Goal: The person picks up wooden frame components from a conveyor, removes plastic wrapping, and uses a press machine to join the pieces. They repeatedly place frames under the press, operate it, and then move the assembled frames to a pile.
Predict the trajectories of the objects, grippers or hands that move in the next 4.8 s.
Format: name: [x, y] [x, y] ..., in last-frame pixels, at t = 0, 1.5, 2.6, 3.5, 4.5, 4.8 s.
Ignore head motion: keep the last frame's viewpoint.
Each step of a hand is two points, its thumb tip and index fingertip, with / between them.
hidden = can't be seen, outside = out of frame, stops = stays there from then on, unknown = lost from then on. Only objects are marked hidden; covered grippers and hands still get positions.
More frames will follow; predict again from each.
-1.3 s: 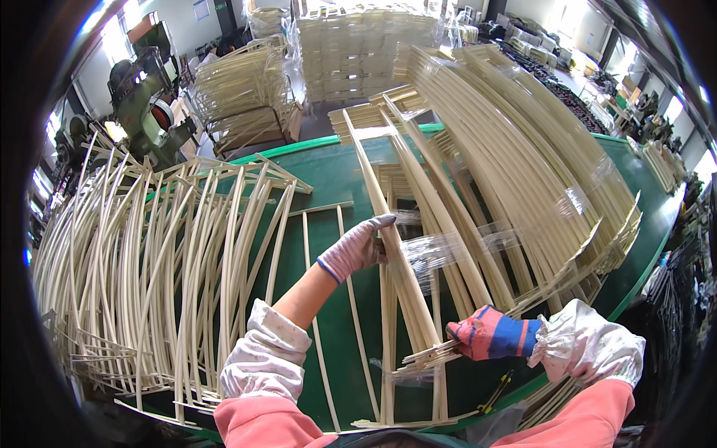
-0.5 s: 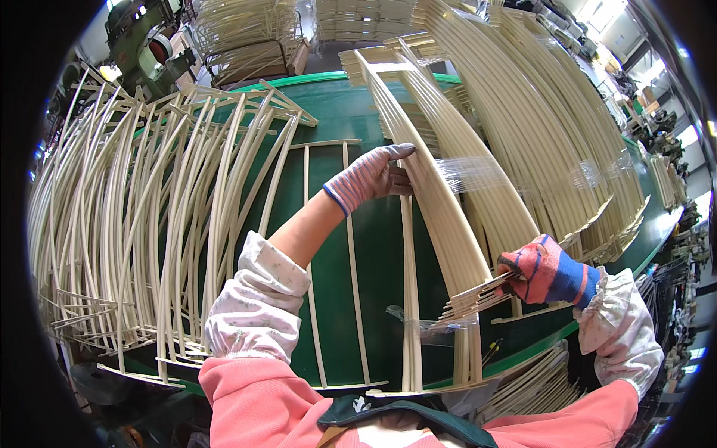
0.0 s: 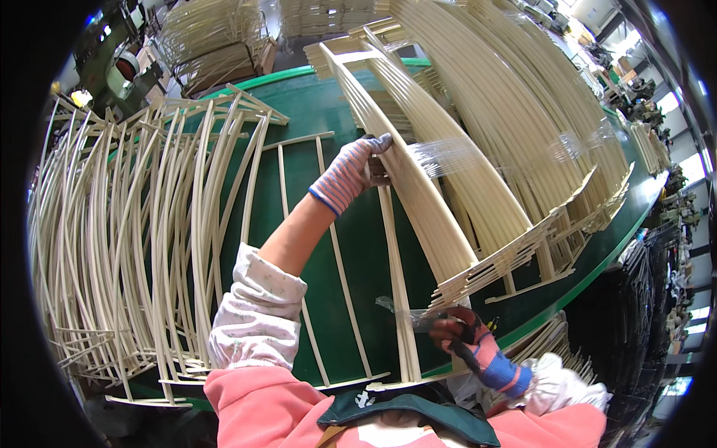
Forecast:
bundle of cream frames: [428, 174] [422, 172] [377, 177] [251, 207] [285, 250] [290, 242]
left hand: [386, 135]/[391, 147] [393, 182]/[391, 167] [349, 164]/[336, 149] [133, 190]/[156, 198] [267, 252]/[264, 216] [265, 285]/[258, 248]
right hand: [449, 333]/[445, 317] [478, 341]/[471, 330] [407, 190]/[425, 183] [330, 273]/[345, 227] [412, 343]/[419, 326] [494, 337]/[502, 330]

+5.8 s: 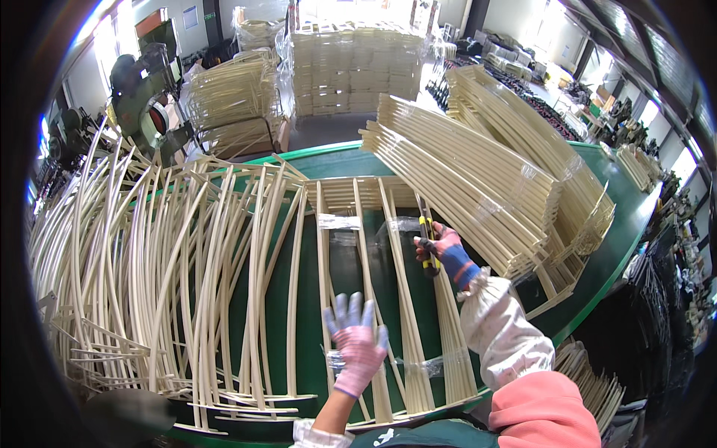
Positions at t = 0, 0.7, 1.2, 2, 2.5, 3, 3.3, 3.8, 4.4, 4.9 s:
bundle of cream frames: [476, 160] [476, 160] [476, 160] [476, 160] [476, 160] [476, 160] [476, 160] [476, 160] [476, 168] [464, 177]
yellow and black utility knife: [428, 241] [371, 221] [377, 349] [464, 369] [489, 386] [466, 363] [477, 412] [598, 221] [551, 162] [485, 150]
left hand: [384, 331]/[369, 305] [344, 348]/[324, 327] [319, 345]/[311, 329] [286, 344]/[299, 347] [395, 350]/[394, 337] [425, 360]/[419, 372] [403, 334]/[407, 327] [506, 173]/[481, 160] [475, 169]/[460, 159] [469, 176]/[444, 167]
right hand: [416, 239]/[421, 224] [362, 224]/[365, 216] [378, 352]/[378, 352] [470, 372]/[462, 370] [485, 389]/[482, 386] [467, 369]/[462, 363] [482, 403]/[467, 401] [586, 228]/[591, 215] [543, 169]/[544, 163] [478, 161]/[484, 158]

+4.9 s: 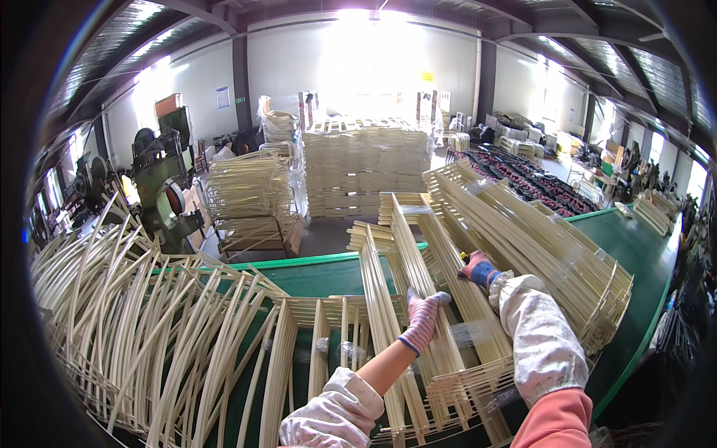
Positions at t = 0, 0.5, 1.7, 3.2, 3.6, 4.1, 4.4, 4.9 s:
bundle of cream frames: [445, 291] [428, 295] [304, 403] [292, 416] [294, 416] [273, 406] stops
bundle of cream frames: [401, 330] [401, 330] [401, 330] [401, 330] [401, 330] [401, 330] [401, 330] [420, 350]
yellow and black utility knife: [466, 260] [439, 241] [322, 328] outside outside outside [461, 415] [464, 324]
left hand: [439, 295]/[416, 285] [404, 283]/[408, 283] [283, 416]/[267, 382] [265, 393]/[256, 373] [265, 395]/[255, 373] outside outside/[208, 436] [415, 325]/[383, 328]
right hand: [457, 274]/[467, 268] [440, 254]/[444, 243] [319, 346]/[318, 323] outside outside outside [452, 432]/[450, 415] [446, 343]/[468, 330]

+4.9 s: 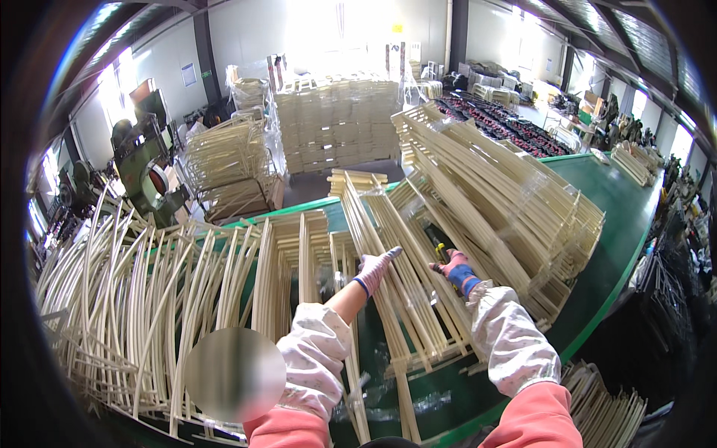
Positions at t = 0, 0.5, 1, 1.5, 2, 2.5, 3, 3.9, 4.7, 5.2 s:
bundle of cream frames: [403, 274] [401, 272] [402, 325] [367, 330] [372, 320] [375, 334] [367, 338] stops
yellow and black utility knife: [441, 249] [423, 224] [439, 307] [412, 275] [354, 229] [398, 409] [511, 394] hidden hidden hidden
clear plastic wrap strip: hidden hidden hidden hidden hidden hidden hidden hidden [373, 366] [378, 278]
left hand: [396, 251]/[368, 258] [382, 236]/[376, 228] [390, 312]/[372, 282] [348, 322]/[331, 282] [346, 308]/[329, 284] [340, 301]/[326, 280] [343, 408]/[365, 378] [339, 444]/[338, 417] [330, 393]/[324, 393] [354, 376]/[353, 365]
right hand: [427, 267]/[446, 255] [416, 240]/[424, 224] [427, 317]/[440, 298] [398, 274]/[397, 263] [367, 248]/[369, 245] [399, 406]/[398, 404] [515, 400]/[503, 385] [412, 381]/[406, 379] [389, 363]/[382, 357] [359, 258]/[353, 250]

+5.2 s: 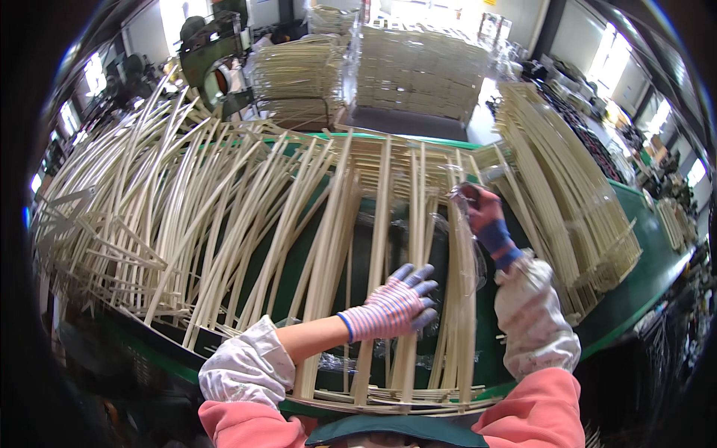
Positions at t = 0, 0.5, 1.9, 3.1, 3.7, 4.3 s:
clear plastic wrap strip: [470, 224] [421, 247] [287, 262] hidden hidden hidden
left hand: [430, 313]/[428, 301] [276, 359]/[282, 344] [275, 261]/[272, 250] [258, 263]/[259, 225] [363, 410]/[383, 391] outside/[403, 442]
right hand: [460, 199]/[457, 190] [401, 231]/[399, 215] [282, 292]/[282, 272] [327, 311]/[323, 275] [420, 393]/[459, 383] [503, 396]/[513, 386]

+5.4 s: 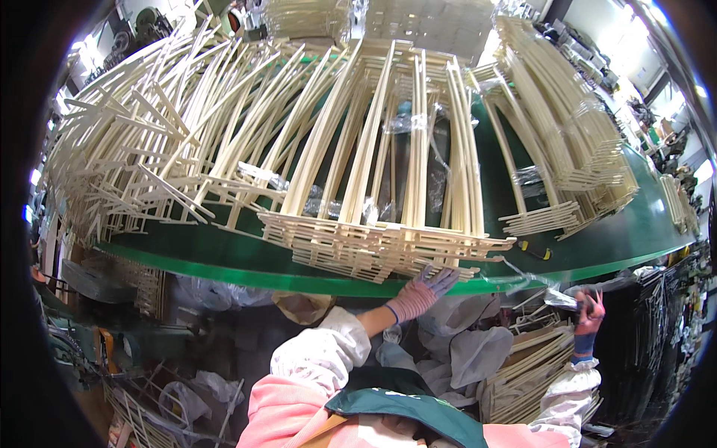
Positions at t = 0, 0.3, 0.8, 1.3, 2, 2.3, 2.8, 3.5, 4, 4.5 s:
clear plastic wrap strip: [410, 123] [414, 124] [490, 127] hidden hidden hidden hidden hidden hidden hidden
crumpled clear plastic wrap: [269, 181] [269, 181] [286, 189] [297, 198] [297, 211] [293, 215] [295, 181] [412, 116] [495, 326] [462, 377]
left hand: [436, 291]/[456, 277] [440, 311]/[459, 294] [261, 181]/[259, 181] [295, 196]/[292, 199] [287, 208]/[284, 197] [281, 212]/[288, 203] [280, 210]/[284, 200] [332, 149]/[333, 107] [481, 322]/[482, 326] [464, 383]/[462, 379]
right hand: [578, 298]/[577, 295] [437, 143]/[443, 127] [502, 116]/[501, 115] [370, 125]/[350, 121] [312, 206]/[316, 208] [300, 188]/[307, 191] [310, 135]/[305, 131] [482, 126]/[459, 124] [524, 343]/[522, 335] [447, 378]/[450, 372]

